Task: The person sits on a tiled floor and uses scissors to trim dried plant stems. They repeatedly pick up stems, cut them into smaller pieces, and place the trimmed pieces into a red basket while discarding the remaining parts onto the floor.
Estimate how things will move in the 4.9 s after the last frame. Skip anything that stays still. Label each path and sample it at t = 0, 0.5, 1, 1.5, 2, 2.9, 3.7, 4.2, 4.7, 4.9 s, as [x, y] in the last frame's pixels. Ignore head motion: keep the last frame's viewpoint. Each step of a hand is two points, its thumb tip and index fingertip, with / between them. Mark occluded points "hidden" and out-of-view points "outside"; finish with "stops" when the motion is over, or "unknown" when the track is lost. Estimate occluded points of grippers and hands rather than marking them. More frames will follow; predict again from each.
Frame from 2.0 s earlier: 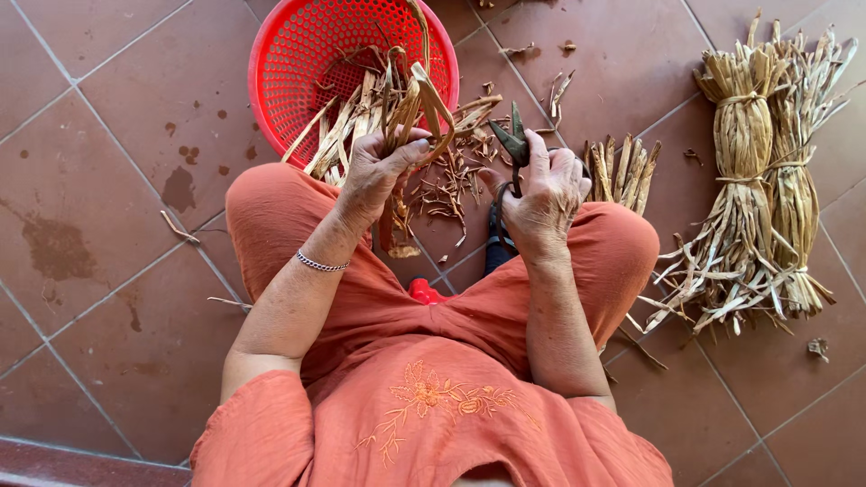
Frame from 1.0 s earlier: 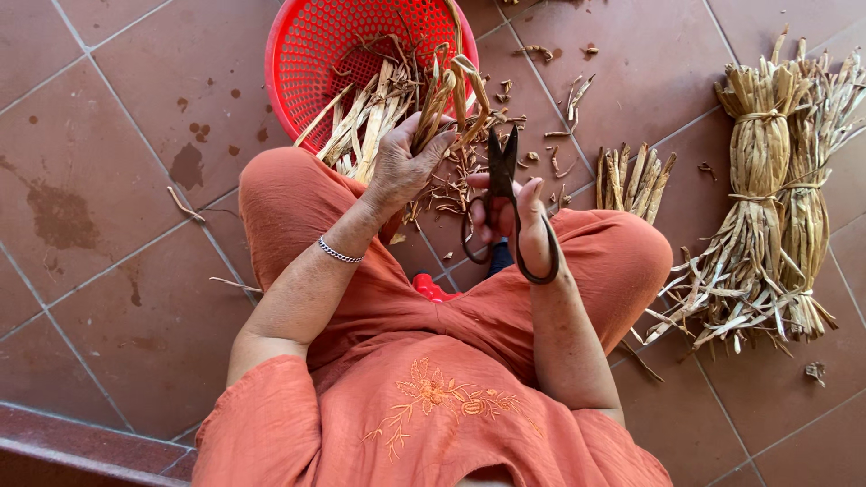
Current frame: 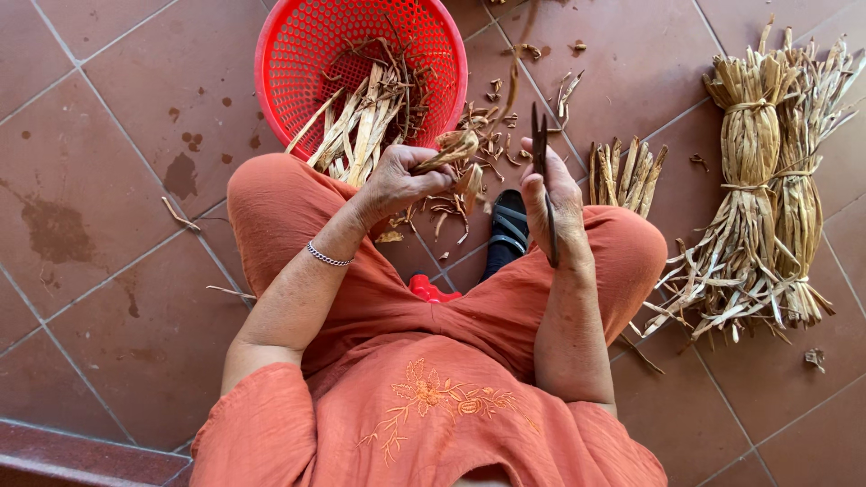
black metal scissors: [544, 179] [554, 183] [506, 195] [506, 194] [550, 174] [485, 203] [521, 175] [727, 227] [702, 334] [637, 339]
bunch of dried stems: [447, 153] [465, 170] [462, 150] [465, 158] [446, 144] [445, 153] [503, 154] [634, 177] [723, 235] [644, 265]
left hand: [445, 178]/[449, 180] [457, 189]/[459, 194] [459, 161]/[456, 160] [467, 168]/[466, 159] [452, 146]/[453, 168] [441, 156]/[440, 182] [491, 188]/[519, 140] [492, 168]/[504, 158] [694, 155]/[732, 144] [616, 172]/[648, 153]
right hand: [526, 175]/[528, 139] [547, 176]/[534, 164] [494, 194]/[493, 173] [497, 187]/[497, 184] [561, 167]/[528, 168] [467, 199]/[488, 200] [503, 163]/[501, 165] [778, 194]/[738, 204] [741, 332]/[736, 320] [674, 327]/[665, 323]

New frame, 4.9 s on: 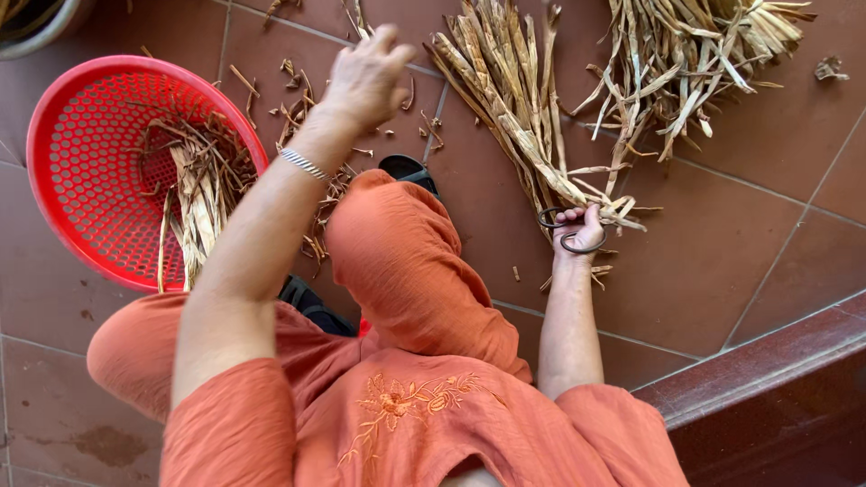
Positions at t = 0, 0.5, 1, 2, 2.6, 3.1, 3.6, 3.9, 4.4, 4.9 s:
black metal scissors: [576, 226] [557, 223] [547, 303] [394, 231] [187, 265] [176, 293] [169, 261] [213, 254] [244, 256] [221, 274]
bunch of dried stems: [534, 142] [509, 139] hidden hidden hidden hidden hidden hidden hidden hidden
bunch of long dried stems: hidden hidden [182, 275] [50, 284] outside outside [180, 327] [202, 301] [219, 307] [205, 304]
left hand: [405, 94]/[415, 46] [239, 161]/[230, 145] [120, 296]/[119, 292] [29, 268]/[1, 259] outside outside [168, 389]/[166, 360] [176, 358]/[188, 336] [172, 355]/[186, 339] [171, 335]/[182, 317]
right hand: [608, 186]/[594, 189] [587, 186]/[567, 193] [500, 227]/[503, 258] [367, 249]/[390, 193] [177, 247]/[168, 255] [171, 271]/[154, 284] [159, 301]/[148, 253] [202, 289]/[182, 243] [231, 281]/[209, 244] [207, 309]/[190, 282]

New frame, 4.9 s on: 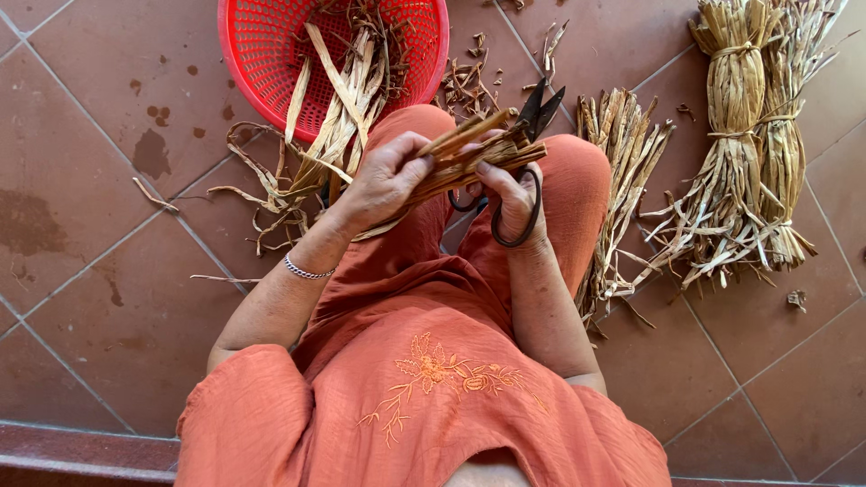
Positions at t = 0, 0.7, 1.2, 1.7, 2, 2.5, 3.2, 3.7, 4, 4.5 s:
black metal scissors: [520, 149] [524, 150] [529, 148] [487, 157] [486, 160] [501, 153] [477, 172] [475, 165] [480, 160] [468, 173]
bunch of long dried stems: [444, 162] [452, 163] [447, 153] [422, 127] [427, 129] stops
left hand: [432, 163]/[439, 158] [462, 190]/[472, 166] [453, 176]/[462, 170] [435, 151]/[439, 127] [435, 154]/[445, 137] [433, 149]/[441, 146] [437, 142]/[443, 141] [436, 142]/[449, 137] [438, 148]/[450, 140] [430, 138]/[432, 122]
right hand: [485, 164]/[483, 140] [497, 162]/[501, 126] [496, 151]/[506, 124] [489, 149]/[466, 133] [484, 154]/[470, 140] [503, 155]/[478, 151] [463, 160]/[468, 139] [471, 163]/[463, 163] [478, 157]/[472, 161] [461, 171]/[460, 172]

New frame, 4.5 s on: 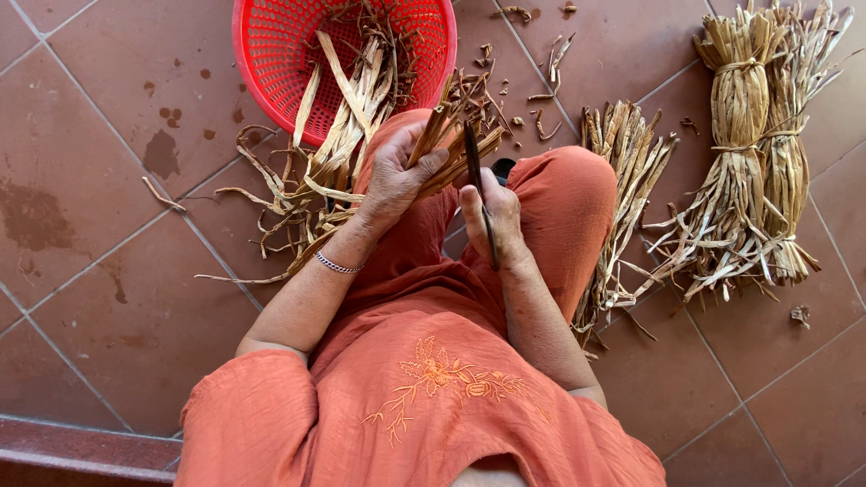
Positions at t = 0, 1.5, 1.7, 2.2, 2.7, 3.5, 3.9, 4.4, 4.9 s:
black metal scissors: [478, 187] [483, 183] [491, 178] [488, 171] [488, 175] [478, 175] [473, 181] [472, 179] [494, 165]
bunch of long dried stems: [440, 149] [438, 154] [438, 158] [433, 153] [445, 160] [440, 160] [440, 166] stops
left hand: [441, 152]/[443, 137] [434, 145]/[447, 141] [437, 146]/[446, 147] [428, 145]/[441, 159] [439, 159]/[445, 174] [438, 152]/[450, 160] [442, 157]/[453, 155] [444, 157]/[455, 157] [451, 160]/[447, 130]
right hand: [471, 185]/[469, 185] [473, 182]/[466, 176] [482, 178]/[472, 171] [484, 167]/[471, 167] [492, 168]/[470, 166] [465, 174]/[464, 170] [454, 178]/[469, 166] [459, 176]/[468, 165] [488, 172]/[473, 168]

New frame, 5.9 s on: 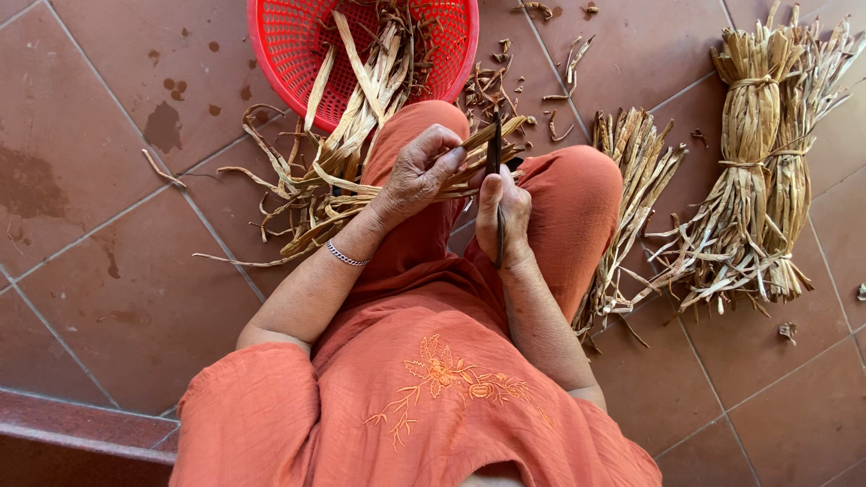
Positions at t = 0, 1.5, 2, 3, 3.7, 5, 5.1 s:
black metal scissors: [497, 179] [518, 179] [527, 176] [535, 175] [539, 123] [598, 178] [606, 180]
bunch of long dried stems: [460, 165] [454, 165] [462, 173] [470, 173] [371, 151] [429, 186] [409, 174]
left hand: [459, 154]/[461, 155] [449, 156]/[447, 140] [447, 173]/[455, 163] [465, 159]/[472, 150] [428, 138]/[427, 101] [337, 125]/[357, 104] [287, 100]/[298, 91]
right hand: [493, 176]/[482, 183] [485, 168]/[492, 156] [486, 171]/[492, 159] [490, 171]/[501, 157] [505, 129]/[514, 107] [562, 196]/[583, 151] [573, 192]/[592, 153]

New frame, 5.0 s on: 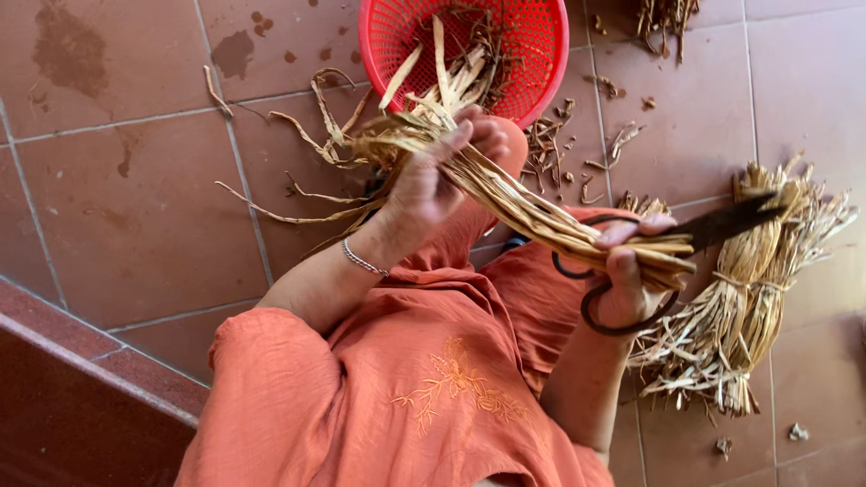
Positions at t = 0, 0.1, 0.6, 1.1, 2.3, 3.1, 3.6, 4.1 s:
black metal scissors: [663, 246] [664, 251] [659, 253] [739, 279] [762, 274] [785, 277] [816, 324] [813, 367]
bunch of long dried stems: [514, 203] [500, 187] [472, 163] [529, 159] [588, 158] [579, 161] [596, 175] [595, 230]
left hand: [459, 124]/[473, 113] [424, 88]/[430, 84] [319, 19]/[338, 25] [247, 38]/[223, 39] [447, 140]/[444, 122] [295, 160]/[292, 147] [256, 163]/[236, 141] [469, 107]/[508, 123]
right hand: [628, 250]/[656, 221] [634, 251]/[657, 226] [647, 243]/[642, 231] [783, 262]/[740, 266] [820, 255]/[792, 240] [854, 263]/[803, 266] outside/[838, 309] [834, 378]/[847, 341]

